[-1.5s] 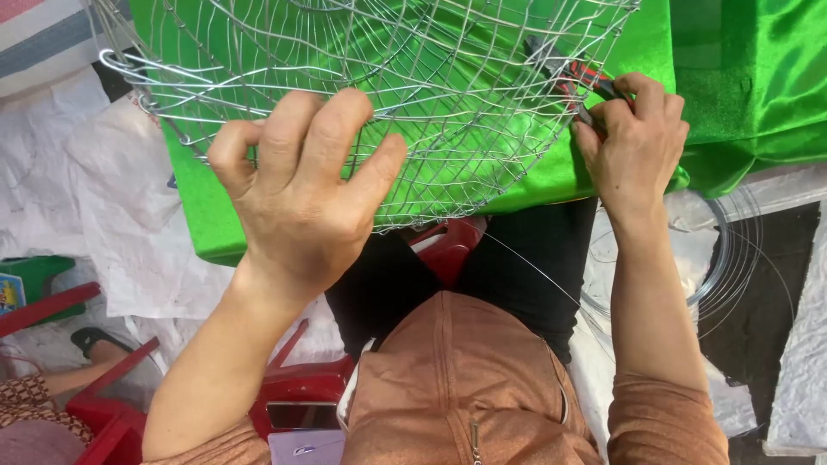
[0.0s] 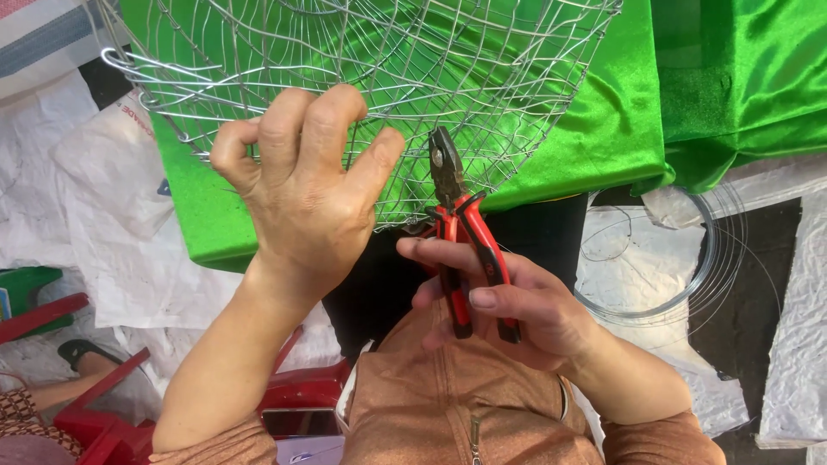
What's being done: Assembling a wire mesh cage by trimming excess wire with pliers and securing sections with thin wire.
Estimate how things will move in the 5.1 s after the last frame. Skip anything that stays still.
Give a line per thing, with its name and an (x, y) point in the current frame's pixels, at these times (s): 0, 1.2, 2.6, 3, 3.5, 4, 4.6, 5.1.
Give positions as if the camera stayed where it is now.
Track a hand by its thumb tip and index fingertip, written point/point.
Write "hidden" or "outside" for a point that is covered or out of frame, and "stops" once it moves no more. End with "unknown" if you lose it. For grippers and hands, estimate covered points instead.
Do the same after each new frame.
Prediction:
wire mesh cage: (368, 75) (374, 73) (342, 93) (368, 94) (381, 92) (370, 97) (355, 101) (355, 97)
red and black pliers: (461, 226) (476, 220) (460, 225) (492, 217) (497, 232) (502, 229) (533, 221) (442, 247)
left hand: (352, 124)/(387, 145) (349, 116)/(400, 145) (351, 133)/(380, 171) (377, 135)/(396, 162) (370, 175)/(400, 196) (358, 187)/(387, 200) (353, 162)/(397, 183) (347, 157)/(400, 158)
right hand: (478, 300)/(413, 249) (475, 301)/(449, 274) (467, 284)/(436, 265) (518, 266)/(496, 232) (505, 286)/(481, 260) (532, 280)/(502, 244) (515, 291)/(499, 258) (451, 304)/(421, 284)

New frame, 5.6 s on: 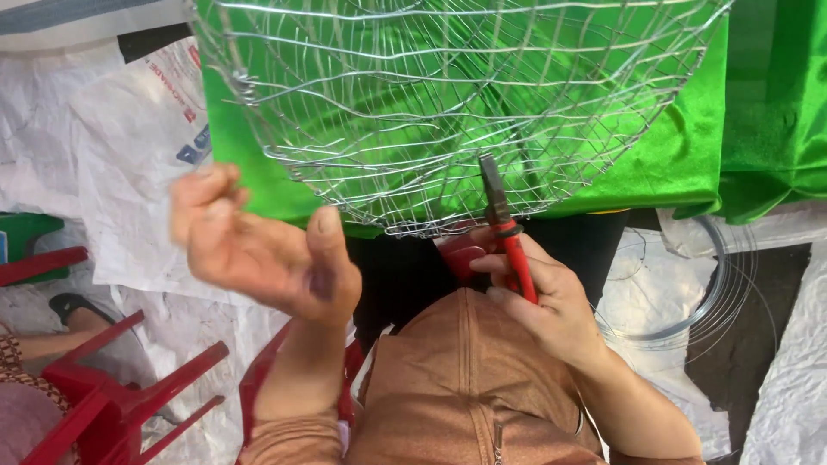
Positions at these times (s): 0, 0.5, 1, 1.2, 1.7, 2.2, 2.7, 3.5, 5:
wire mesh cage: (446, 84) (441, 88) (448, 77) (448, 74) (449, 71) (452, 67) (443, 74) (437, 72) (387, 69)
red and black pliers: (507, 232) (540, 259) (640, 118) (633, 124) stops
left hand: (337, 199)/(270, 193) (350, 201)/(327, 194) (362, 199)/(355, 177) (349, 191)/(340, 166) (360, 199)/(356, 168) (365, 200)/(369, 182) (380, 212)/(376, 203) (362, 199)/(366, 188) (303, 231)/(321, 220)
right hand: (488, 292)/(471, 270) (514, 322)/(503, 294) (613, 160)/(636, 164) (635, 158)/(652, 136) (434, 198)/(442, 166) (444, 193)/(474, 191) (503, 190)/(492, 174) (616, 202)/(614, 196) (410, 167)/(451, 132)

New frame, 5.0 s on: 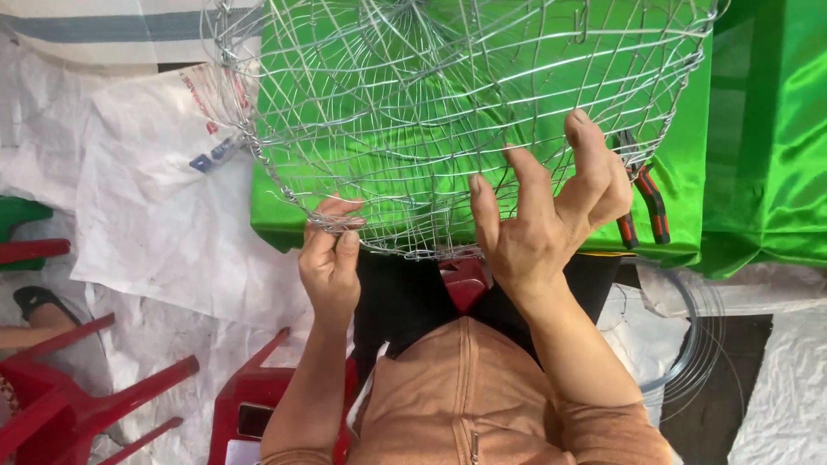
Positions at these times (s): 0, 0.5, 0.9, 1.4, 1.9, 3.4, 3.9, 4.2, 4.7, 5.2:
wire mesh cage: (452, 101) (471, 100) (463, 106) (457, 109) (453, 113) (464, 128) (471, 126) (471, 125) (470, 131) (467, 133)
thin tying wire: (541, 290) (541, 290) (541, 290) (541, 290) (541, 290) (541, 290) (541, 290) (541, 293) (540, 298) (556, 306)
left hand: (351, 229)/(365, 224) (354, 227)/(371, 224) (355, 229)/(369, 227) (354, 230)/(368, 228) (359, 230)/(371, 234) (370, 246)/(372, 230) (377, 243)/(377, 222) (391, 250)/(381, 235) (407, 280)/(389, 264) (447, 295)/(415, 252)
right hand: (478, 175)/(508, 154) (484, 171)/(500, 156) (518, 197)/(540, 178) (494, 199)/(517, 172) (498, 199)/(504, 178) (522, 206)/(516, 197) (518, 202)/(515, 195) (479, 243)/(487, 245) (475, 282)/(477, 267) (499, 258)/(492, 257)

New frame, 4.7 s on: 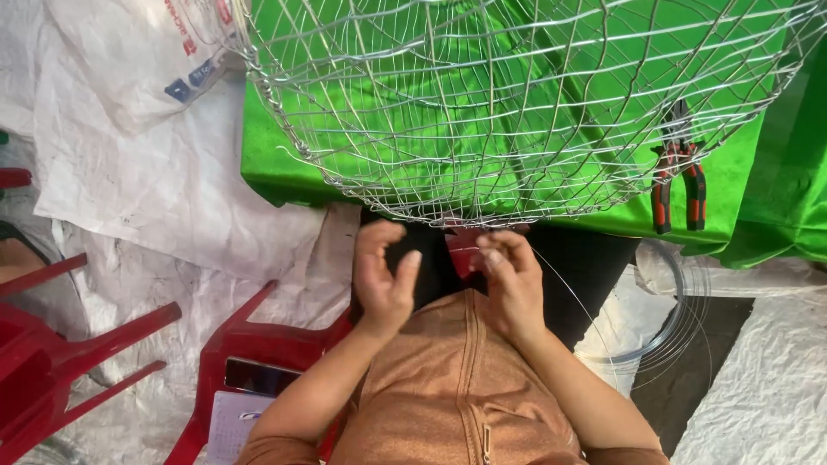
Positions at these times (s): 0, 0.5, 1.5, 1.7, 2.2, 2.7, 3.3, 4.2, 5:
wire mesh cage: (510, 80) (506, 82) (478, 88) (472, 86) (490, 88) (491, 89) (502, 86) (502, 89) (518, 83)
thin tying wire: (558, 276) (575, 288) (575, 285) (575, 285) (572, 287) (574, 292) (576, 297) (557, 274) (557, 274)
left hand: (420, 248)/(400, 230) (463, 269)/(434, 220) (448, 264)/(437, 213) (448, 265)/(435, 214) (467, 283)/(433, 227) (460, 279)/(434, 222) (460, 273)/(446, 226) (469, 209)/(441, 203) (424, 224)/(407, 214)
right hand: (490, 255)/(493, 238) (521, 231)/(513, 229) (507, 224)/(495, 224) (505, 225)/(494, 224) (503, 226)/(492, 226) (506, 228)/(497, 236) (521, 221)/(499, 225) (450, 269)/(457, 225) (466, 274)/(463, 245)

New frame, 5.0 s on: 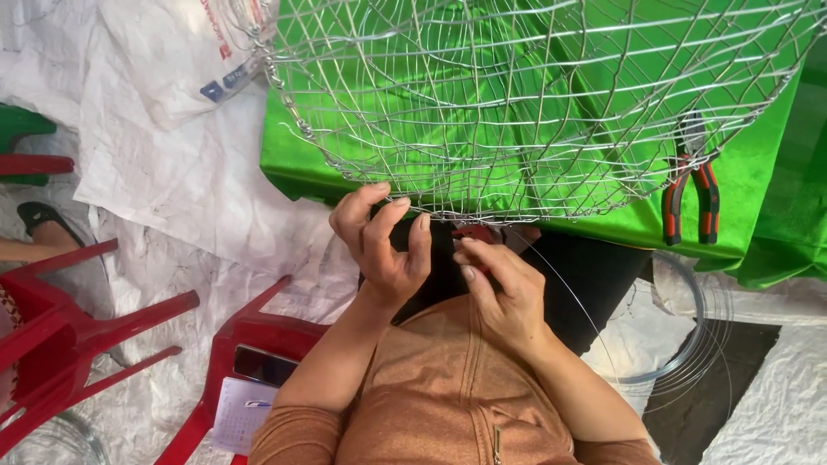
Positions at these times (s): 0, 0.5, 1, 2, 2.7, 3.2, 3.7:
wire mesh cage: (523, 84) (520, 44) (528, 29) (529, 2) (527, 4) (552, 8) outside
left hand: (424, 216)/(408, 205) (305, 63)/outside outside outside outside outside outside
right hand: (465, 268)/(463, 239) (591, 197)/(581, 190) (417, 43)/outside outside unknown

